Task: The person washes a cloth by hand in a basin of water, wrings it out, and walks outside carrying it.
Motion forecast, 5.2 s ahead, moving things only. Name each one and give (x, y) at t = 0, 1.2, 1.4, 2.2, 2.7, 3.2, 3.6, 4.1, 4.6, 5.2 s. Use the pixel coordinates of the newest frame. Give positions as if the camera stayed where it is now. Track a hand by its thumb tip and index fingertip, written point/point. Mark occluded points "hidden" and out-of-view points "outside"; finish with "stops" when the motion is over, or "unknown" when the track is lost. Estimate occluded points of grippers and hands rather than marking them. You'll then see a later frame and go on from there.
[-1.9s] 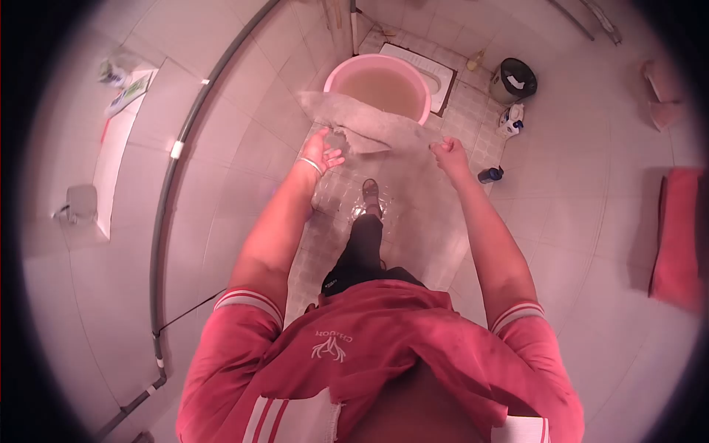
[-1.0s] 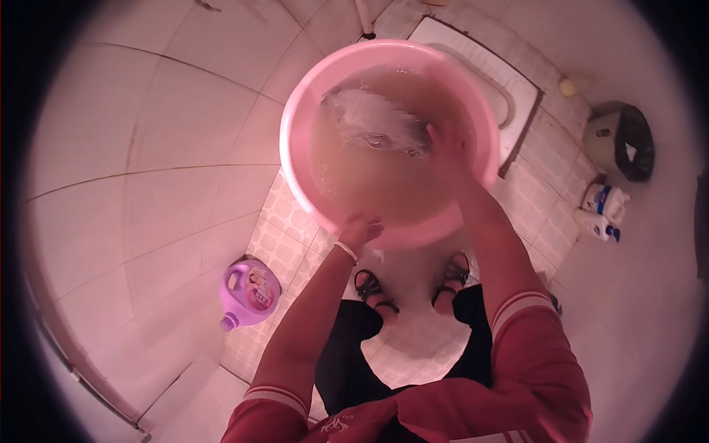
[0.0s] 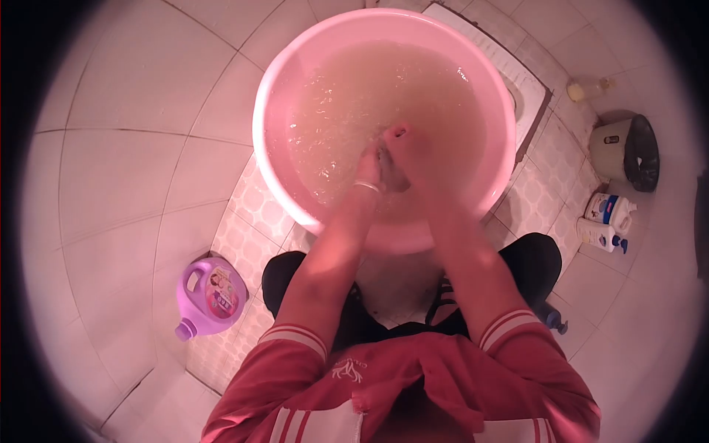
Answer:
gray cloth with dark stripes: (391, 166) (394, 152) (395, 173) (388, 171) (386, 177) (358, 166) (386, 172) (356, 176) (384, 158) (373, 171)
left hand: (378, 140)/(388, 140) (364, 159)/(357, 160) (374, 166)/(373, 167) (371, 147)/(382, 147) (366, 149)/(376, 158) (357, 153)/(372, 149) (372, 158)/(362, 154) (345, 153)/(374, 149) (359, 149)/(352, 147) (368, 148)/(388, 148)
right hand: (387, 128)/(396, 134) (423, 140)/(432, 127) (412, 154)/(415, 146) (410, 147)/(415, 153) (394, 153)/(390, 154) (344, 160)/(352, 160) (410, 168)/(412, 150) (339, 207)/(344, 203) (415, 156)/(430, 141) (349, 200)/(360, 192)

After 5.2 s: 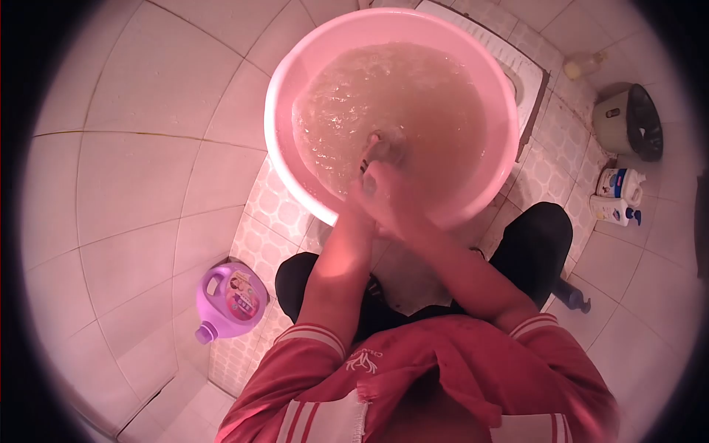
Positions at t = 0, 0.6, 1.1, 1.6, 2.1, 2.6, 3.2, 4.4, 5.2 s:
gray cloth with dark stripes: (382, 155) (404, 157) (379, 157) (400, 154) (378, 160) (398, 160) (385, 154) (385, 156) (378, 165)
left hand: (376, 138)/(395, 137) (384, 155)/(373, 154) (372, 150)/(376, 151) (381, 157)/(379, 154) (364, 146)/(391, 143) (379, 150)/(384, 154) (385, 148)/(390, 148) (374, 145)/(376, 142) (369, 147)/(387, 143)
right hand: (361, 186)/(372, 177) (431, 139)/(437, 128) (349, 184)/(356, 178) (429, 139)/(435, 127) (350, 201)/(353, 198) (424, 141)/(428, 129) (364, 171)/(370, 171) (401, 133)/(409, 132) (350, 198)/(354, 195)

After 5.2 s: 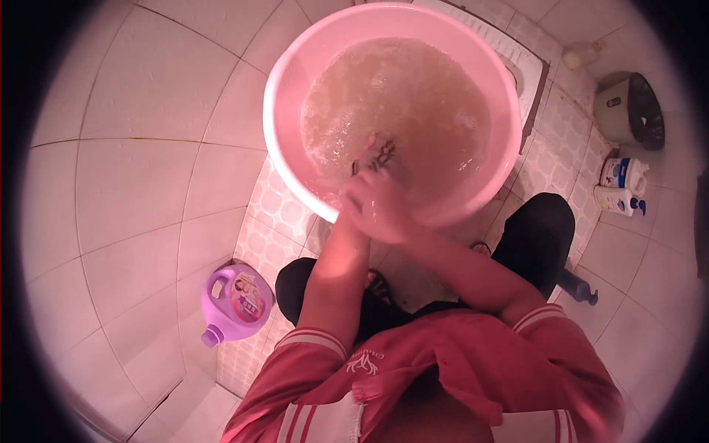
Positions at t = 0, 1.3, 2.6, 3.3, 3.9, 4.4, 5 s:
gray cloth with dark stripes: (380, 161) (376, 141) (391, 155) (361, 164) (384, 148) (384, 152) (416, 135)
left hand: (370, 143)/(389, 139) (367, 141)/(378, 137) (372, 139)/(380, 135) (353, 139)/(383, 139) (361, 138)/(365, 142) (324, 136)/(315, 146) (390, 177)/(378, 160)
right hand: (353, 196)/(357, 193) (365, 150)/(373, 154) (388, 115)/(393, 113) (355, 208)/(355, 205) (400, 125)/(406, 126) (435, 113)/(435, 117) (432, 107)/(438, 102)

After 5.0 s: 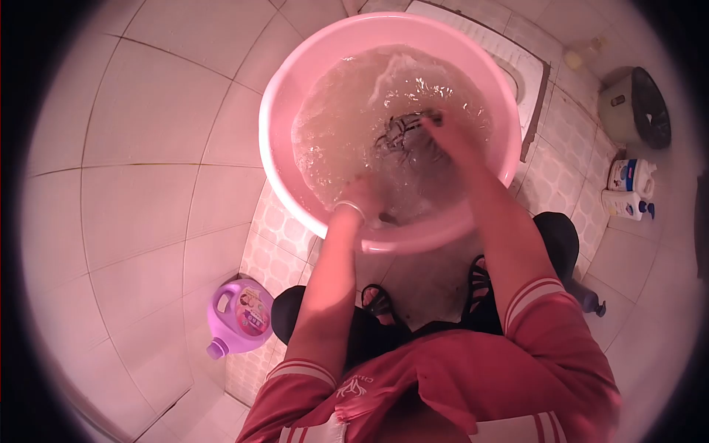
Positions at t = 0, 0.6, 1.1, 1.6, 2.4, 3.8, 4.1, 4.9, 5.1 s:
gray cloth with dark stripes: (412, 150) (388, 197) (365, 181) (375, 192) (342, 180) (361, 165) (379, 170) (359, 159) (368, 159)
left hand: (386, 194)/(375, 176) (349, 155)/(371, 152) (324, 152)/(352, 146) (340, 158)/(357, 148) (318, 162)/(347, 159) (343, 156)/(361, 159) (352, 141)/(368, 141) (333, 146)/(365, 151) (342, 164)/(361, 154)
right hand: (427, 119)/(434, 113) (360, 152)/(365, 152) (357, 169)/(355, 152) (350, 144)/(358, 147) (334, 193)/(344, 180) (343, 180)/(352, 178) (378, 132)/(382, 134) (339, 192)/(341, 186) (346, 176)/(348, 175)

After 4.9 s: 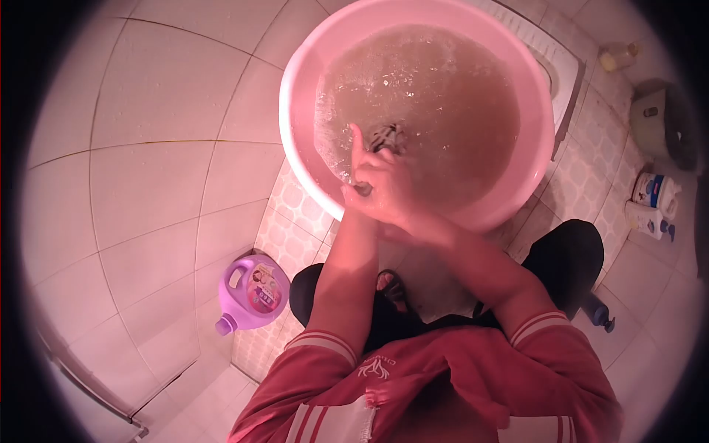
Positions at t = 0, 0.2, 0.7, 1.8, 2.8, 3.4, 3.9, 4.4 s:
gray cloth with dark stripes: (384, 144) (393, 143) (427, 113) (427, 156) (404, 156) (406, 139) (394, 159) (394, 146)
left hand: (357, 127)/(390, 135) (366, 146)/(386, 137) (434, 164)/(436, 170) (403, 135)/(405, 136) (381, 123)/(390, 131) (372, 118)/(378, 117) (372, 127)/(391, 131) (374, 107)/(385, 109)
right hand: (360, 177)/(363, 171) (369, 160)/(371, 159) (432, 82)/(447, 74) (444, 109)/(444, 117) (400, 115)/(406, 126) (427, 105)/(429, 111) (387, 115)/(393, 131) (412, 123)/(406, 131)

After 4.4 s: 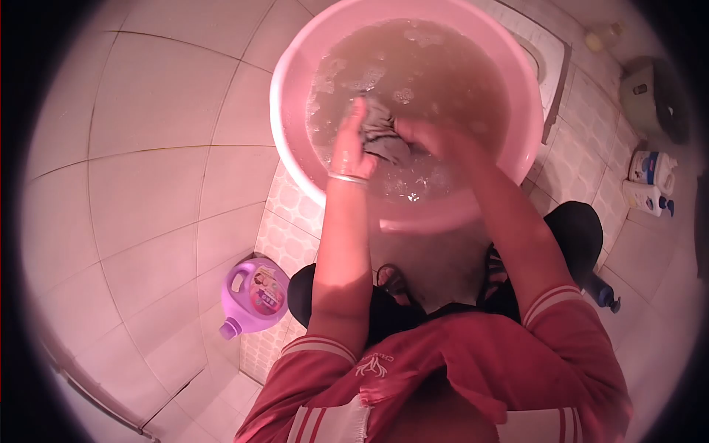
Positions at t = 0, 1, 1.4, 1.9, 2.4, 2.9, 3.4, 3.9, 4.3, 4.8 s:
gray cloth with dark stripes: (383, 137) (407, 150) (384, 154) (412, 143) (376, 153) (414, 160) (403, 125) (356, 152) (404, 138) (352, 154)
left hand: (361, 100)/(372, 103) (374, 148)/(376, 149) (369, 137)/(394, 141) (383, 138)/(393, 139) (368, 141)/(397, 142) (426, 172)/(428, 174) (394, 146)/(401, 145) (341, 128)/(363, 125) (369, 124)/(376, 120) (334, 127)/(369, 131)
right hand: (400, 113)/(395, 123) (431, 146)/(427, 123) (365, 199)/(372, 190) (429, 129)/(433, 123) (364, 189)/(370, 186) (410, 127)/(420, 113) (418, 89)/(421, 87) (347, 182)/(358, 172) (425, 106)/(433, 97) (347, 203)/(350, 185)

